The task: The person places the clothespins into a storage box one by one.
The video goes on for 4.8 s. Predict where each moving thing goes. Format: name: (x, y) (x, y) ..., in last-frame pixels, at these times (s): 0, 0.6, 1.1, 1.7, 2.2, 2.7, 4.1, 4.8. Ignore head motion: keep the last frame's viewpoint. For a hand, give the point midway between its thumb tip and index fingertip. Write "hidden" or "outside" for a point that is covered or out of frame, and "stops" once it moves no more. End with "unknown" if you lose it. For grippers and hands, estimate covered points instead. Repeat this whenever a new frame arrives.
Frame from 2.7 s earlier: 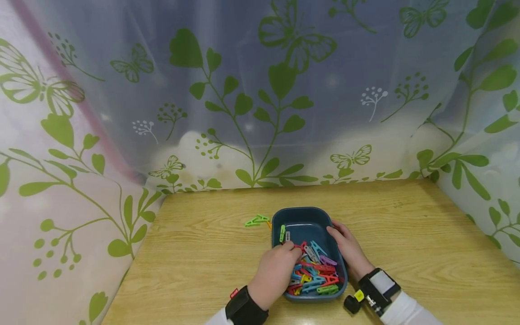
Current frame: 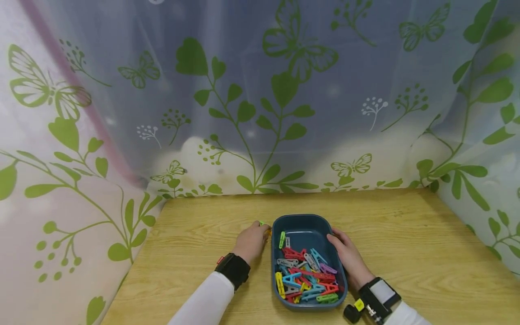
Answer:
orange clothespin: (267, 233) (269, 237) (266, 236) (279, 231) (288, 247) (287, 251) stops
left hand: (269, 228) (265, 231) (261, 233) (274, 232) (282, 247) (281, 250) (257, 226) (253, 228)

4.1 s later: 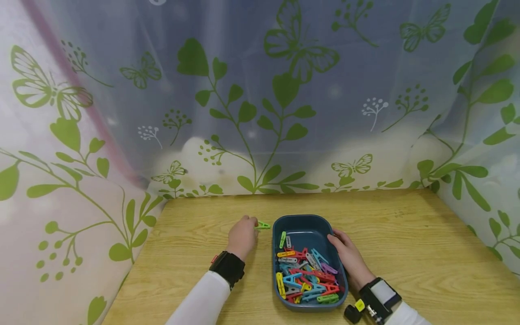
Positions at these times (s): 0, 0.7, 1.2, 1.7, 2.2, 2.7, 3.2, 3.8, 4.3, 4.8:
green clothespin: hidden (256, 232) hidden hidden hidden hidden (297, 269) (291, 268) stops
left hand: (258, 226) (254, 229) (250, 231) (261, 226) (285, 246) (295, 263) (294, 266) (289, 253) (269, 226) (263, 226)

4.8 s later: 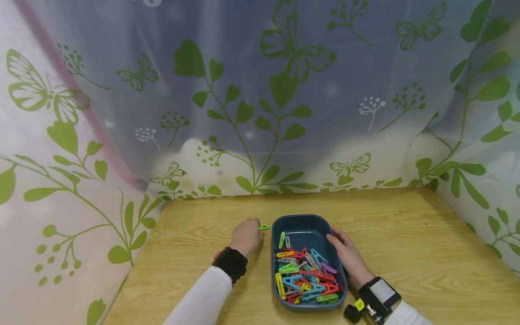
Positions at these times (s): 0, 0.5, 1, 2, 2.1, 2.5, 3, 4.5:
green clothespin: (264, 227) (262, 227) (263, 228) (272, 216) (279, 219) (306, 243) (309, 259) (308, 261)
left hand: (262, 226) (258, 231) (257, 229) (265, 220) (271, 222) (294, 242) (297, 254) (273, 233)

